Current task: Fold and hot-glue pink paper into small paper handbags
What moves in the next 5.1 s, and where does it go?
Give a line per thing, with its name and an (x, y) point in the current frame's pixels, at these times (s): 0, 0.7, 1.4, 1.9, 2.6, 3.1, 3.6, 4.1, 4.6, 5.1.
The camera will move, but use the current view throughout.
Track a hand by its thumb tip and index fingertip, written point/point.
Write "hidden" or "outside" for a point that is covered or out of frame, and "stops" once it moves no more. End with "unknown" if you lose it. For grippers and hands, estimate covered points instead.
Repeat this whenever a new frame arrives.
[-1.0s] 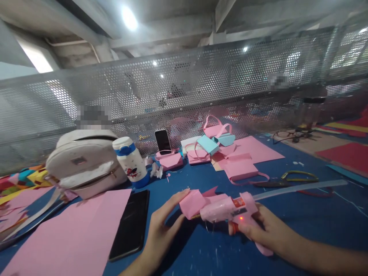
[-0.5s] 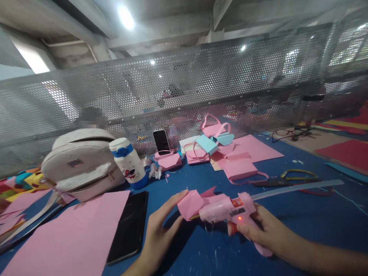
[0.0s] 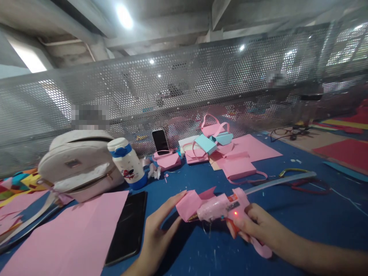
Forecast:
pink hot glue gun: (229, 207) (228, 208) (233, 205) (237, 202) (240, 196) (240, 196) (240, 195) (240, 195) (235, 197) (233, 198)
left hand: (185, 213)/(187, 197) (184, 214)/(186, 197) (183, 213)/(185, 196) (183, 212)/(184, 195) (181, 211)/(182, 194) (180, 210)/(181, 194) (179, 210)/(179, 194) (180, 210)/(181, 194) stops
right hand: (231, 214)/(230, 238) (232, 216)/(240, 237) (235, 214)/(247, 236) (239, 213)/(252, 230) (241, 204)/(254, 228) (241, 204)/(253, 229) (242, 204)/(251, 227) (240, 205)/(252, 225) (236, 207)/(251, 229) (235, 209)/(252, 231)

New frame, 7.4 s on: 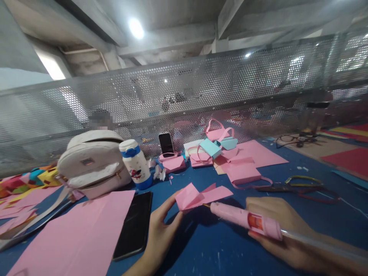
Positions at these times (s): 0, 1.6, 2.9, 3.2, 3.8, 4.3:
pink hot glue gun: (250, 220) (243, 224) (307, 210) stops
folded pink paper bag body: (193, 197) (191, 196) (190, 199) (193, 202) (207, 224) (209, 226)
left hand: (184, 208)/(184, 193) (182, 207)/(181, 192) (181, 209)/(179, 192) (183, 214)/(182, 195) (193, 233)/(195, 212) (194, 234)/(197, 214)
right hand: (252, 225)/(262, 233) (247, 232)/(247, 233) (331, 238)/(315, 218) (243, 236)/(229, 211) (229, 217)/(232, 223) (230, 220)/(232, 225)

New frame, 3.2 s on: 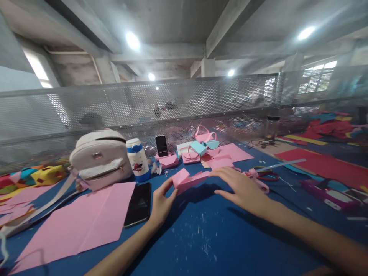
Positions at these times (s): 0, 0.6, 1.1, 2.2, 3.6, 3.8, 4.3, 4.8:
folded pink paper bag body: (186, 180) (195, 189) (196, 190) (194, 194) stops
left hand: (179, 187)/(177, 177) (185, 197)/(187, 182) (186, 198)/(188, 183) (189, 199)/(191, 188) (191, 201)/(190, 188) (190, 201)/(188, 190) (186, 199)/(189, 188) (187, 199)/(190, 189)
right hand: (215, 191)/(208, 177) (208, 184)/(210, 186) (209, 185)/(210, 187) (210, 188)/(210, 192) (206, 196)/(204, 196) (206, 195)/(204, 194) (209, 187)/(207, 190) (215, 184)/(213, 201)

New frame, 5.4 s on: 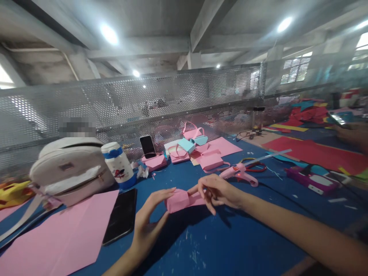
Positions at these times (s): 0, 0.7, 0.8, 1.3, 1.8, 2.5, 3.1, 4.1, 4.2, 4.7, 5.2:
left hand: (170, 208)/(173, 196) (172, 208)/(176, 197) (171, 208)/(176, 198) (170, 206)/(174, 195) (170, 206)/(173, 195) (170, 203)/(171, 193) (174, 208)/(175, 198) (176, 207)/(178, 198) (177, 208)/(177, 197) (177, 209)/(179, 199) (174, 207)/(174, 193)
right hand: (199, 179)/(204, 198) (202, 192)/(200, 207) (202, 193)/(199, 207) (203, 192)/(199, 204) (204, 191)/(198, 203) (192, 197)/(191, 191) (190, 200)/(192, 200) stops

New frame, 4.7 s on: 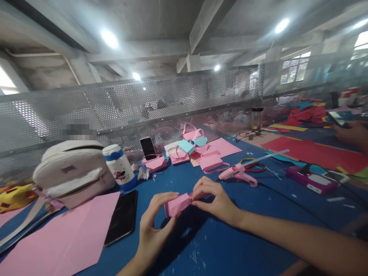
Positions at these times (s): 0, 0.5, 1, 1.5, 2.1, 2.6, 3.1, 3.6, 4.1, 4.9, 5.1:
folded pink paper bag body: (179, 204) (178, 202) (178, 204) (178, 206) (180, 200) (186, 202) (185, 207) (186, 206) (185, 206) (180, 205) (181, 200)
left hand: (177, 209)/(178, 200) (174, 208)/(174, 194) (179, 211)/(178, 196) (182, 212)/(181, 198) (168, 209)/(178, 185) (181, 206)/(185, 211) (185, 213)/(191, 217) (187, 214)/(190, 223) (187, 213)/(192, 220) (186, 212)/(183, 185) (182, 208)/(181, 187)
right hand: (189, 201)/(191, 202) (190, 199)/(190, 201) (189, 200)/(189, 202) (189, 203)/(189, 205) (196, 191)/(192, 196) (196, 200)/(190, 203) (191, 215)/(191, 213) (191, 215)/(191, 213) (190, 216)/(192, 214) (190, 203)/(192, 204) (190, 197)/(192, 199)

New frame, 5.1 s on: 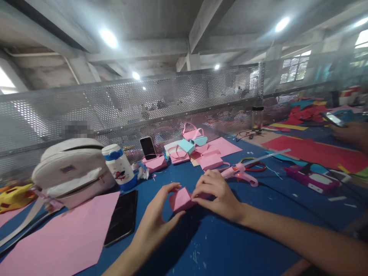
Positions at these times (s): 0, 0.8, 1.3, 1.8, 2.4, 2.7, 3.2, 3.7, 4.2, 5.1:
left hand: (183, 208)/(181, 186) (179, 205)/(182, 191) (182, 207)/(186, 191) (182, 208)/(186, 192) (182, 207)/(186, 192) (181, 207)/(186, 192) (182, 207)/(186, 192) (182, 207)/(187, 192) (182, 206)/(186, 192) (181, 207)/(188, 196)

